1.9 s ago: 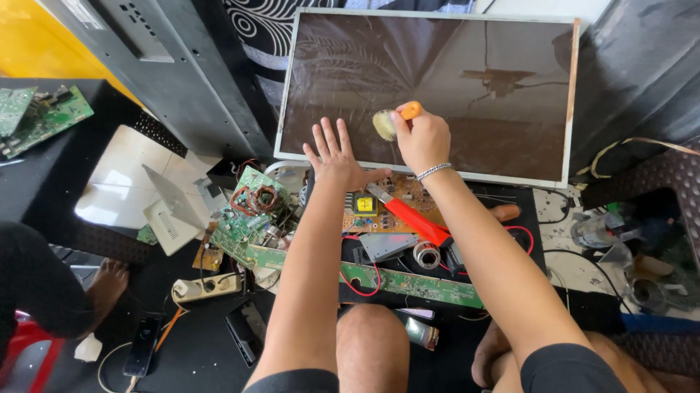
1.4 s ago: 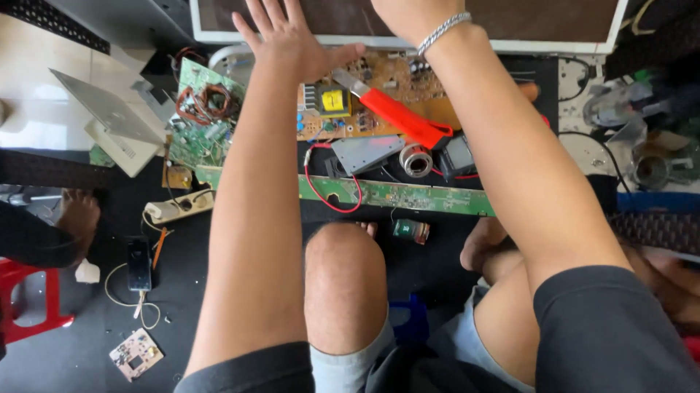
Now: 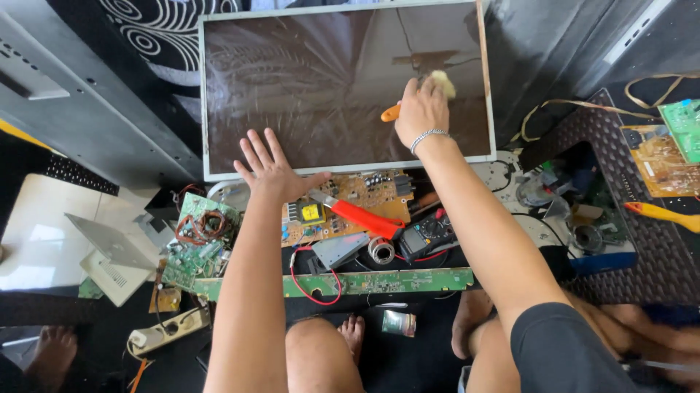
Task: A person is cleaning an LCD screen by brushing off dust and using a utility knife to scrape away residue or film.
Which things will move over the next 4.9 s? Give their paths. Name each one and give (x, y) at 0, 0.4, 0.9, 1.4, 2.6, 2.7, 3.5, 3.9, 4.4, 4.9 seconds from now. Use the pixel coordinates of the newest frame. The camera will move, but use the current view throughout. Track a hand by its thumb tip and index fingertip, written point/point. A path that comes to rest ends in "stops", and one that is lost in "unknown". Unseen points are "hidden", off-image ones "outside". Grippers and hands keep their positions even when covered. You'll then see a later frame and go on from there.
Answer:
orange-handled paintbrush: (416, 99) (445, 88) (457, 88) (457, 21) (465, 20) (467, 12) (476, 101) (460, 28) (386, 152) (444, 85)
right hand: (403, 110)/(412, 89) (424, 92)/(438, 72) (443, 89)/(456, 75) (441, 22)/(462, 1) (454, 16)/(467, 0) (453, 9)/outside (465, 91)/(477, 78) (440, 28)/(452, 10) (372, 154)/(370, 127) (426, 88)/(437, 64)

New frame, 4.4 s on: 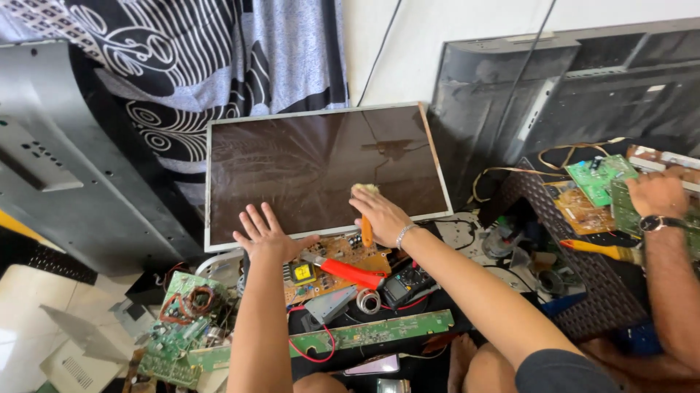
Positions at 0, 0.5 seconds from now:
orange-handled paintbrush: (365, 216) (405, 163)
right hand: (354, 218)/(350, 198) (392, 166)/(398, 149)

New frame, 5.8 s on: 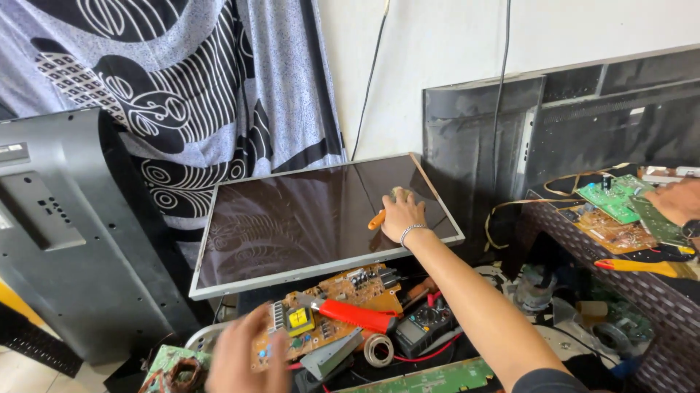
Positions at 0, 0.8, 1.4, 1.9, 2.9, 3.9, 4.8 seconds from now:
orange-handled paintbrush: (384, 213) (367, 215) (375, 211) (413, 182) (356, 208) (427, 166) (363, 183)
left hand: (283, 327)/(269, 303) (361, 236)/(338, 222) (361, 237)/(337, 222) (362, 237)/(338, 221) (360, 236)/(333, 220) (365, 236)/(337, 222) (355, 239)/(328, 218)
right hand: (386, 221)/(387, 204) (355, 217)/(349, 212) (364, 214)/(361, 199) (404, 179)/(414, 179) (357, 199)/(348, 207) (429, 174)/(431, 164) (373, 188)/(369, 182)

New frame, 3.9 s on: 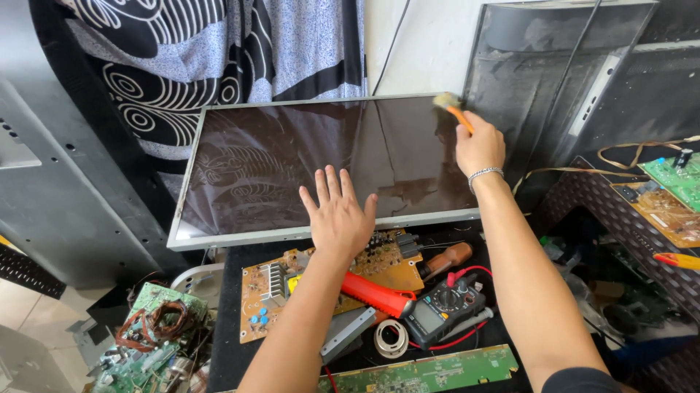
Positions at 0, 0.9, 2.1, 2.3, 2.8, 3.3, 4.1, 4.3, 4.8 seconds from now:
orange-handled paintbrush: (458, 115) (381, 129) (424, 115) (375, 141) (395, 120) (437, 106) (370, 163) (413, 129) (374, 169)
left hand: (375, 196)/(343, 174) (363, 197)/(332, 168) (369, 193)/(338, 171) (371, 194)/(339, 171) (371, 192)/(339, 170) (372, 190)/(339, 166) (367, 189)/(338, 165) (370, 193)/(334, 165) (370, 196)/(323, 155)
right hand: (460, 125)/(463, 113) (393, 137)/(387, 128) (431, 133)/(432, 120) (411, 142)/(406, 132) (411, 141)/(406, 123) (459, 98)/(453, 96) (361, 164)/(355, 163) (406, 129)/(404, 127) (368, 163)/(360, 167)

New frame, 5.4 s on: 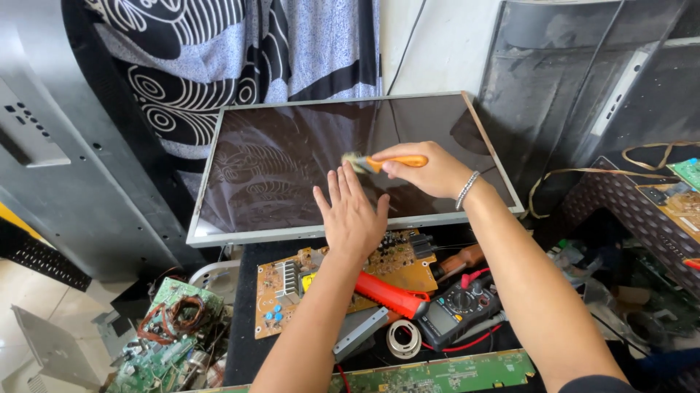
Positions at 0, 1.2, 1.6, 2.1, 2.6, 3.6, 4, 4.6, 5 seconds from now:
orange-handled paintbrush: (382, 163) (403, 146) (384, 167) (357, 192) (404, 159) (453, 160) (414, 171) (474, 148) (414, 169)
left hand: (389, 198)/(348, 165) (388, 199)/(348, 168) (387, 198)/(349, 164) (371, 192)/(358, 179) (358, 199)/(349, 172) (358, 199)/(353, 176) stops
right hand: (388, 166)/(376, 157) (399, 158)/(395, 145) (381, 167)/(374, 173) (353, 212)/(345, 180) (391, 162)/(394, 162) (443, 150)/(456, 163) (396, 164)/(405, 174) (462, 137)/(477, 139) (399, 160)/(409, 173)

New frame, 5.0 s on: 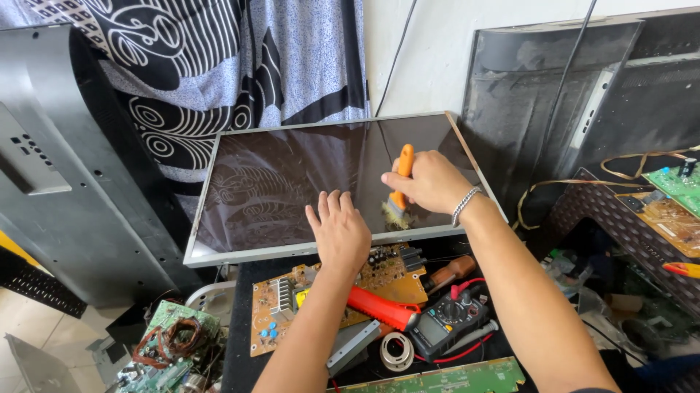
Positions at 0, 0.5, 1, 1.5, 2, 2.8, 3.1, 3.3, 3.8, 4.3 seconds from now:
orange-handled paintbrush: (401, 187) (387, 194) (395, 188) (398, 178) (323, 174) (329, 179) (228, 190) (269, 180) (264, 190) (333, 175)
left hand: (354, 214)/(347, 197) (354, 213)/(348, 197) (352, 216)/(348, 197) (374, 200)/(351, 196) (340, 196)/(318, 181) (346, 206)/(327, 191) (247, 206)/(223, 198) (288, 206)/(274, 196) (258, 209)/(247, 202) (336, 201)/(325, 188)
right hand: (387, 179)/(398, 191) (374, 189)/(382, 200) (382, 184)/(395, 198) (382, 174)/(398, 181) (381, 194)/(383, 171) (385, 196)/(388, 181) stops

